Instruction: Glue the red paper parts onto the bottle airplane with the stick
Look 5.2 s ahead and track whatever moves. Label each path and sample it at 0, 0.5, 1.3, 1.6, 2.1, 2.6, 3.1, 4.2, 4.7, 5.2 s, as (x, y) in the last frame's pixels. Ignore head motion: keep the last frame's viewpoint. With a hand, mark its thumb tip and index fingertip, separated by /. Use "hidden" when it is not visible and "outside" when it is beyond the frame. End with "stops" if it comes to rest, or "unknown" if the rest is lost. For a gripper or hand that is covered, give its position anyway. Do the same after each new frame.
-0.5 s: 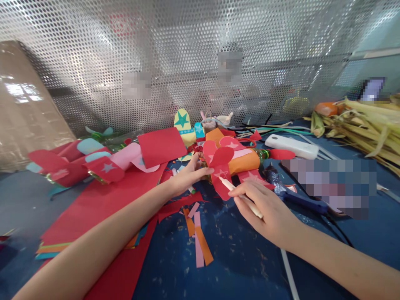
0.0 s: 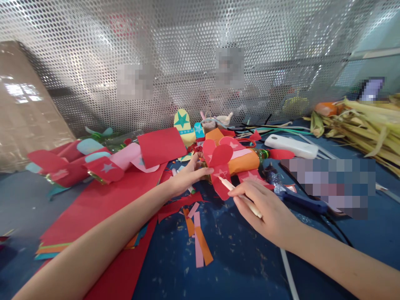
white pen-like stick: (240, 197) (251, 192) (247, 190) stops
right hand: (238, 197)/(233, 202) (249, 189)/(244, 193) (246, 189)/(244, 193) stops

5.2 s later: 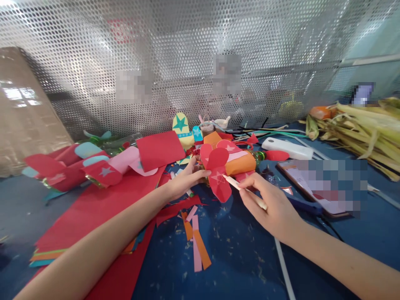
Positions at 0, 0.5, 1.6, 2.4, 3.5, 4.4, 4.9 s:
right hand: (243, 190)/(244, 195) (243, 191)/(244, 196) (244, 190)/(244, 195) (244, 192)/(244, 198) (239, 196)/(234, 197) stops

